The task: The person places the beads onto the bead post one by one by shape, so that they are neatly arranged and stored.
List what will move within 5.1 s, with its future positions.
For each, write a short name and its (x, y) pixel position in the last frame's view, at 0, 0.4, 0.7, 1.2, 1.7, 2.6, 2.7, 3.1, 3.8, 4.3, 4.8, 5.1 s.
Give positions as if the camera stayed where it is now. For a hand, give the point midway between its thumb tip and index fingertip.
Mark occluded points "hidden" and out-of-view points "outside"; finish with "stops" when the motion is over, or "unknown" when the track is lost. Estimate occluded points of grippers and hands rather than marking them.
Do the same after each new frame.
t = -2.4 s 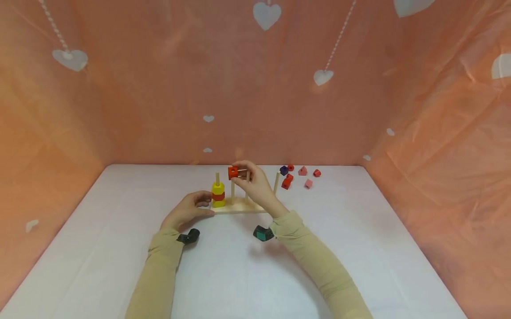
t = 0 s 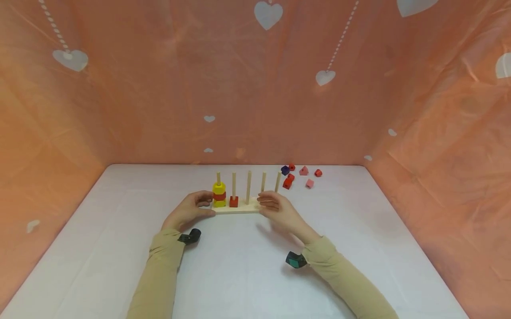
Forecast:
red cube bead: (287, 184) (287, 184) (287, 184) (287, 184) (287, 185) (289, 188) (289, 188) (290, 181) (284, 153) (250, 161) (234, 168) (233, 170)
right hand: (257, 203) (282, 193) (290, 186) (284, 181) (284, 184) (284, 188) (284, 188) (286, 180) (281, 154) (247, 161) (231, 168) (229, 170)

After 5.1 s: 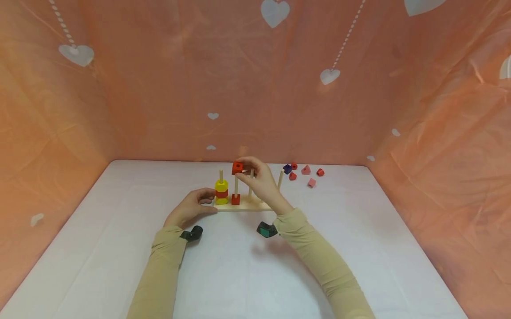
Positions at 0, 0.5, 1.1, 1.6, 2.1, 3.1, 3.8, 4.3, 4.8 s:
red cube bead: (237, 167) (237, 179) (236, 193) stops
right hand: (233, 168) (234, 178) (234, 194) (244, 195) (262, 196) (285, 179) (287, 174) (285, 171) (282, 172)

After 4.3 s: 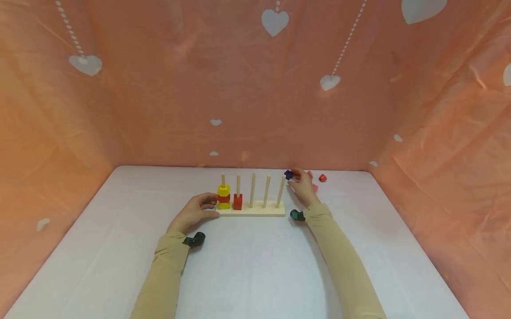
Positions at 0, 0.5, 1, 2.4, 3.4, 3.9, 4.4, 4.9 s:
dark blue cube bead: (289, 175) (285, 176) (288, 175) (277, 155) (240, 168) (238, 172) (239, 181) (238, 193)
right hand: (287, 176) (284, 176) (284, 176) (277, 154) (239, 167) (237, 172) (238, 177) (237, 191)

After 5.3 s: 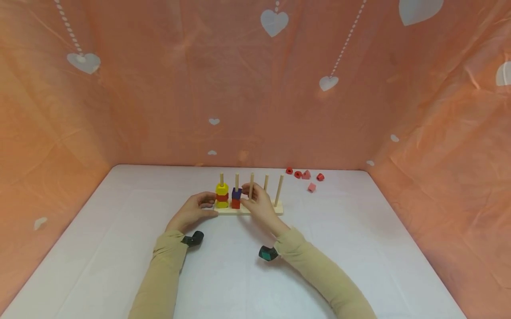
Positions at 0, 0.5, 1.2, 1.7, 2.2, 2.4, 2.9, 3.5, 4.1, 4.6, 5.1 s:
pink triangular bead: (311, 188) (311, 188) (311, 188) (311, 188) (311, 188) (312, 188) (312, 190) (313, 190) (314, 182) (306, 165) (286, 156)
right hand: (239, 193) (251, 198) (303, 183) (314, 185) (310, 185) (310, 185) (308, 189) (308, 192) (309, 183) (300, 164) (282, 157)

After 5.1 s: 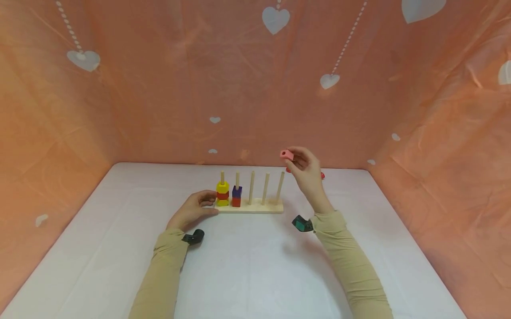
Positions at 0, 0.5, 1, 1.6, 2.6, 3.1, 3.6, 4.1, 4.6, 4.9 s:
pink triangular bead: (287, 155) (263, 160) (254, 168) (253, 169) (252, 187) (250, 196) (250, 201) stops
right hand: (283, 156) (260, 161) (250, 168) (249, 170) (249, 187) (248, 196) (249, 198) (264, 200) (296, 184) (309, 176)

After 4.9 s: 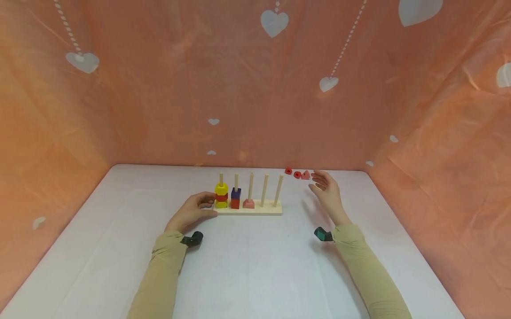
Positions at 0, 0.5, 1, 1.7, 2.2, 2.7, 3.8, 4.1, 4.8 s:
pink triangular bead: (306, 175) (306, 175) (306, 175) (304, 177) (305, 181) (303, 180) (270, 161) (254, 169) (251, 178)
right hand: (308, 178) (306, 174) (305, 173) (303, 177) (302, 179) (299, 179) (267, 161) (251, 167) (246, 176)

